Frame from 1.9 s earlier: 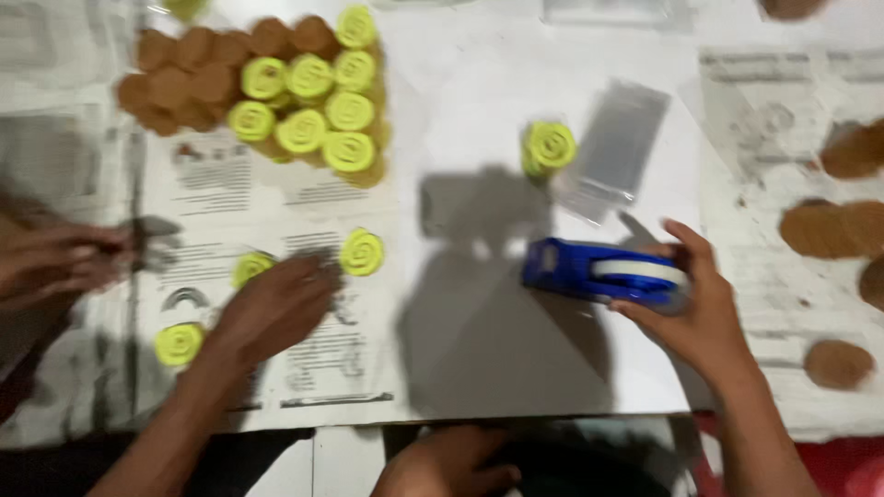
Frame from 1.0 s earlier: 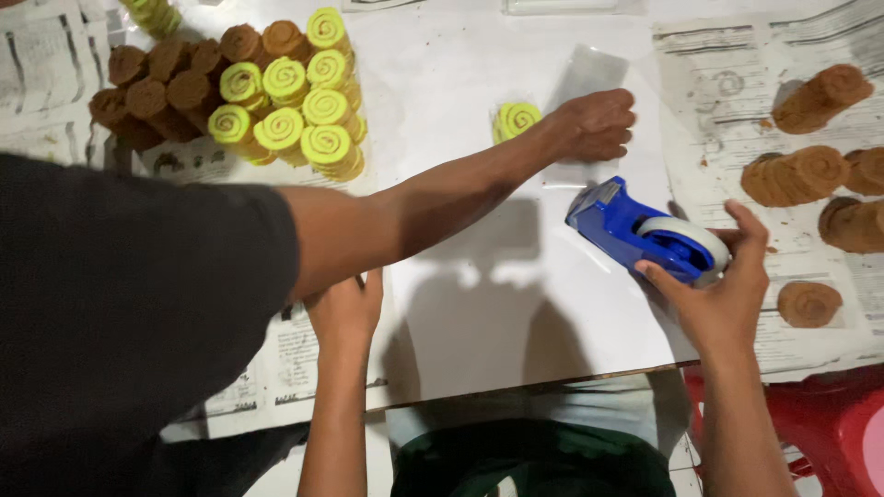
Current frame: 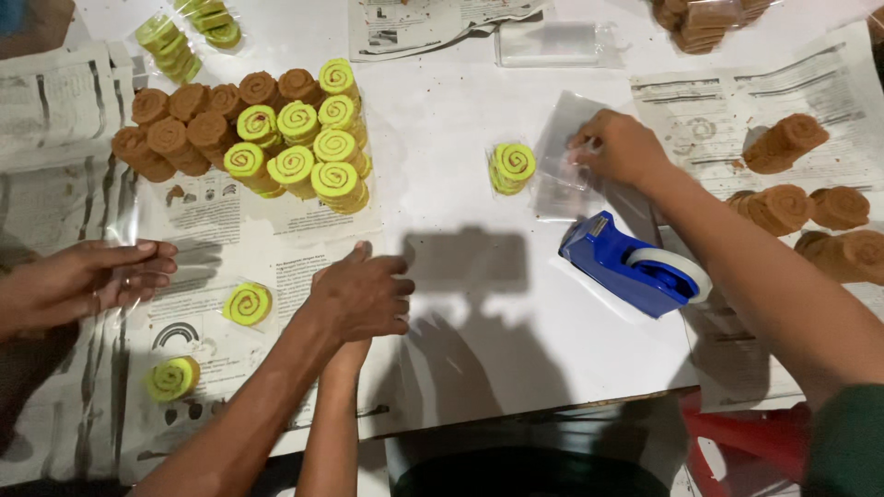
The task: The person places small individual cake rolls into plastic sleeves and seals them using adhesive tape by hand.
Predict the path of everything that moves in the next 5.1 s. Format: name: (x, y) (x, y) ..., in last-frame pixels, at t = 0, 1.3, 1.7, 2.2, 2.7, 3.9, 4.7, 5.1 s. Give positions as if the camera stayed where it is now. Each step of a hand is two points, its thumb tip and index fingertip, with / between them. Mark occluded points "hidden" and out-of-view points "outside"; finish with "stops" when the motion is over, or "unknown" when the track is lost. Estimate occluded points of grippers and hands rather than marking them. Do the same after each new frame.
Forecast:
blue tape dispenser: (633, 266) (633, 266) (608, 254) (590, 246) stops
wrapped stack of yellow cake rolls: (511, 167) (511, 167) (511, 167) (511, 167) (447, 194) (275, 261) (282, 268) (282, 268)
clear plastic sleeve: (569, 155) (520, 270) (510, 277) stops
clear plastic sleeve: hidden hidden hidden hidden hidden hidden (249, 205) (546, 158)
left hand: (373, 260)/(394, 262) (513, 243)/(511, 235) (475, 287)/(482, 258) (475, 291)/(487, 272) (484, 288)/(497, 266) (502, 292)/(494, 298) (488, 290)/(486, 288) (475, 280)/(487, 272)
right hand: (578, 161)/(576, 150) (541, 288)/(551, 246) (616, 281)/(647, 195) (473, 185)/(517, 98) (427, 227)/(424, 172) (261, 284)/(245, 232) (276, 192)/(255, 187) (576, 149)/(557, 136)

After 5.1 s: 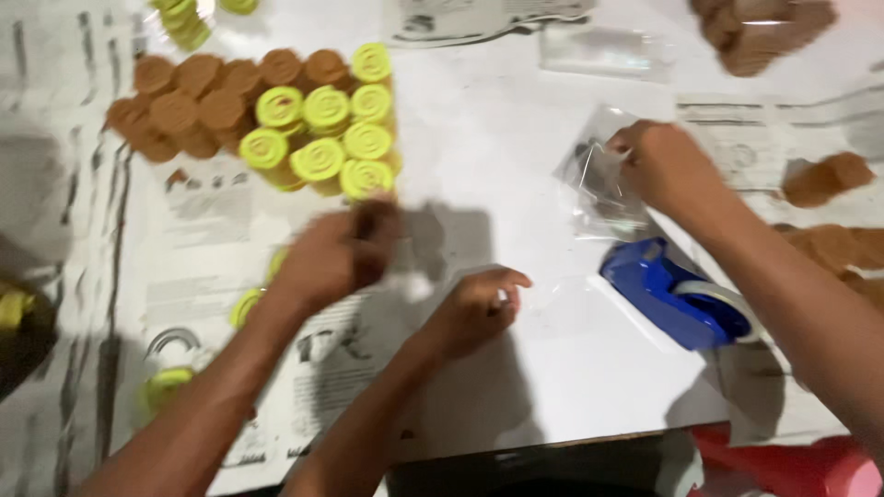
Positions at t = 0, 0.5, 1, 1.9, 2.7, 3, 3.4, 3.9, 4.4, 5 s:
blue tape dispenser: (673, 294) (673, 294) (673, 294) (711, 269) (707, 260) stops
yellow spiral cake roll: (366, 178) (366, 178) (366, 178) (366, 178) (366, 178) (374, 188) (512, 236) (550, 286) (541, 298) (542, 301)
clear plastic sleeve: (597, 173) (610, 169) (637, 160) hidden hidden hidden hidden hidden hidden hidden
left hand: (513, 298)/(527, 290) (625, 266)/(636, 273) (604, 267)/(602, 270) (503, 302)/(506, 278) (496, 284)/(481, 266) (494, 296)/(478, 261) (494, 288)/(490, 278) (504, 285)/(506, 264) (507, 286)/(512, 269) (507, 294)/(502, 264)
right hand: (628, 165)/(606, 150) (657, 143)/(635, 127) (748, 191)/(734, 161) (707, 288)/(798, 271) (355, 218)/(359, 142) (370, 211)/(380, 143) (499, 262)/(532, 202) (530, 315)/(573, 270) (536, 337)/(564, 290) (573, 318)/(584, 296)

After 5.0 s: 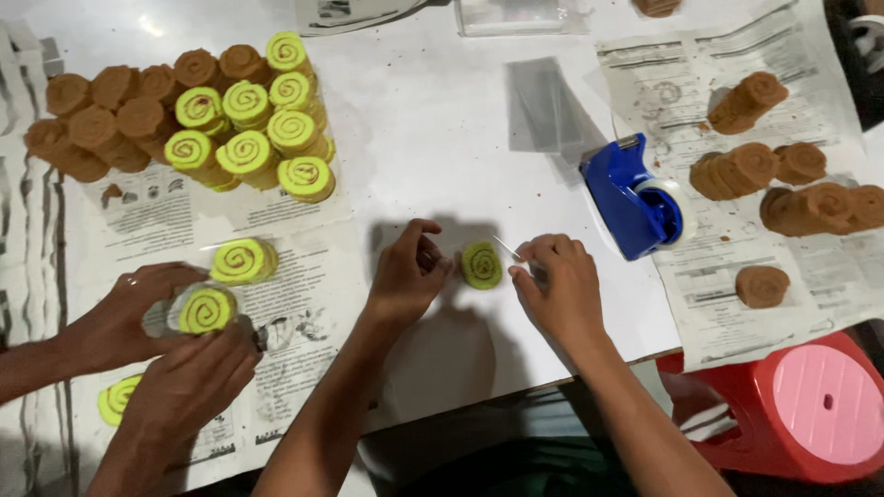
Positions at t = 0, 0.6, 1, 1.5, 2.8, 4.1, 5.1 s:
clear plastic sleeve: (483, 264) (471, 260) (472, 262) (471, 265) (482, 265) (462, 267) (458, 265)
left hand: (446, 262)/(438, 234) (456, 261)/(450, 240) (462, 267)/(459, 255) (461, 268)/(461, 256) (466, 270)/(467, 260) (463, 275)/(464, 264) (459, 275)/(456, 263)
right hand: (512, 275)/(520, 253) (486, 274)/(480, 263) (489, 267)/(482, 259) (491, 268)/(484, 257) (624, 136)/(621, 137) (482, 274)/(486, 284) (486, 275)/(501, 288)

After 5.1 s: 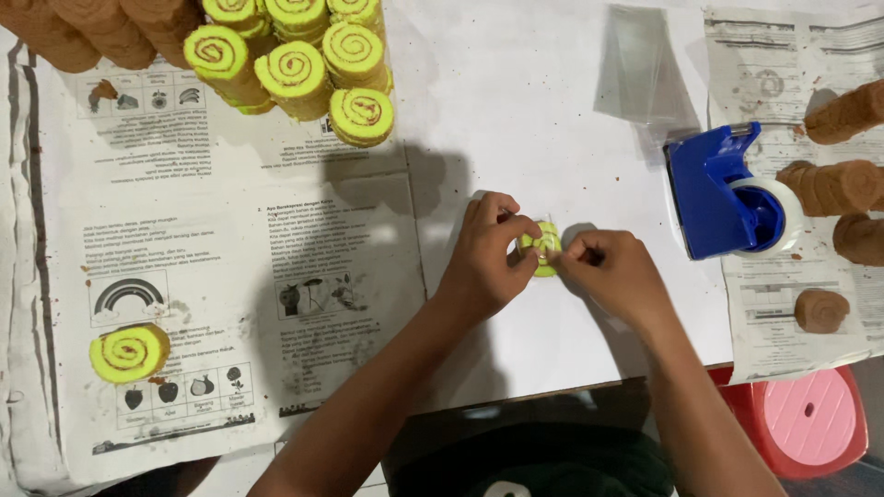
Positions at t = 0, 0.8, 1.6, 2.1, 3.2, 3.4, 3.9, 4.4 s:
yellow spiral cake roll: (540, 247) (502, 112) (508, 60) (508, 60) (518, 123) stops
clear plastic sleeve: (540, 246) (502, 112) (514, 66) (512, 59) (525, 127) (523, 126) stops
left hand: (531, 255)/(531, 241) (570, 253)/(568, 224) (696, 378)/(688, 327) (474, 71)/(449, 54) (504, 129)/(508, 111) (505, 134)/(501, 111) (505, 125)/(497, 99) (510, 127)/(509, 123)
right hand: (560, 259)/(573, 276) (516, 125)/(541, 117) (569, 56)/(568, 71) (549, 68)/(561, 43) (554, 164)/(570, 140) (549, 158)/(559, 137) (543, 147)/(541, 92) (535, 144)/(564, 84)

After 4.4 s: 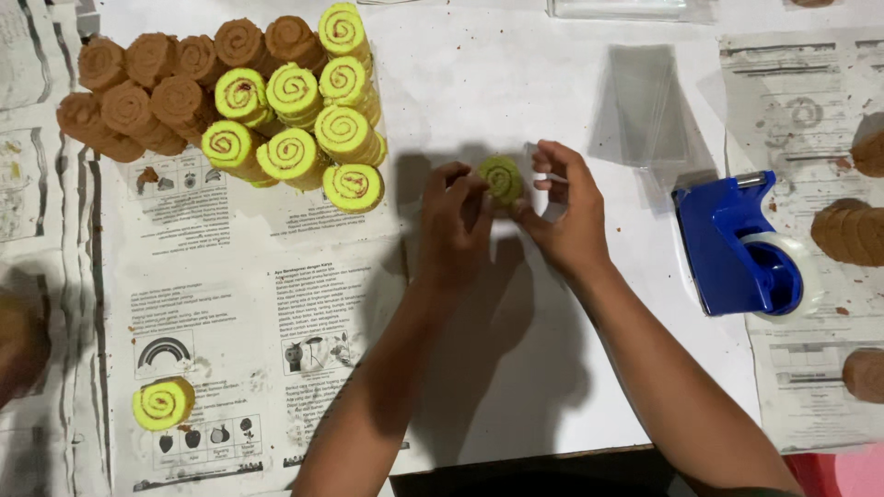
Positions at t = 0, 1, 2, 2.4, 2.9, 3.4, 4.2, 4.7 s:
clear plastic sleeve: (503, 181) (502, 191) (499, 188) (502, 190) (500, 194) stops
left hand: (486, 192)/(488, 185) (471, 194)/(441, 160) (490, 189)/(491, 184) (489, 190)/(492, 185) (492, 197)/(498, 187) (491, 200)/(499, 187) (484, 203)/(489, 191) (491, 201)/(490, 193)
right hand: (519, 202)/(542, 144) (549, 198)/(537, 168) (513, 199)/(514, 186) (518, 200)/(520, 185) (804, 183)/(786, 202) (767, 154)/(759, 154) (703, 133)/(707, 135) (513, 202)/(503, 190)

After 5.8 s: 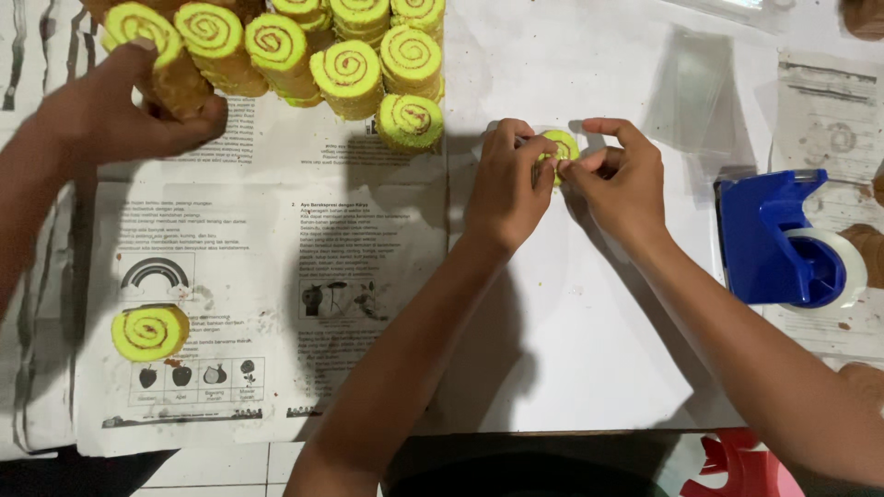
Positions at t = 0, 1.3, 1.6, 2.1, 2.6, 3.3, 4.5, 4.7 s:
yellow spiral cake roll: (555, 155) (557, 153) (553, 122) (549, 92) stops
yellow spiral cake roll: (409, 119) (409, 119) (409, 119) (409, 119) (409, 119) (409, 119) (403, 119) (478, 123)
clear plastic sleeve: (555, 155) (557, 153) (553, 122) (550, 91) stops
clear plastic sleeve: hidden hidden hidden hidden (657, 112) (569, 208) hidden hidden
left hand: (551, 161)/(551, 154) (537, 145)/(538, 122) (534, 136)/(530, 121) (537, 146)/(530, 135) (552, 144)/(541, 145) (576, 171)/(550, 135) (515, 230)/(511, 231) (519, 239)/(507, 249)
right hand: (565, 166)/(581, 129) (565, 191)/(614, 125) (548, 159)/(594, 92) (674, 106)/(692, 84) (675, 118)/(683, 118) (587, 241)/(585, 227) (405, 141)/(418, 75) (464, 155)/(504, 100)

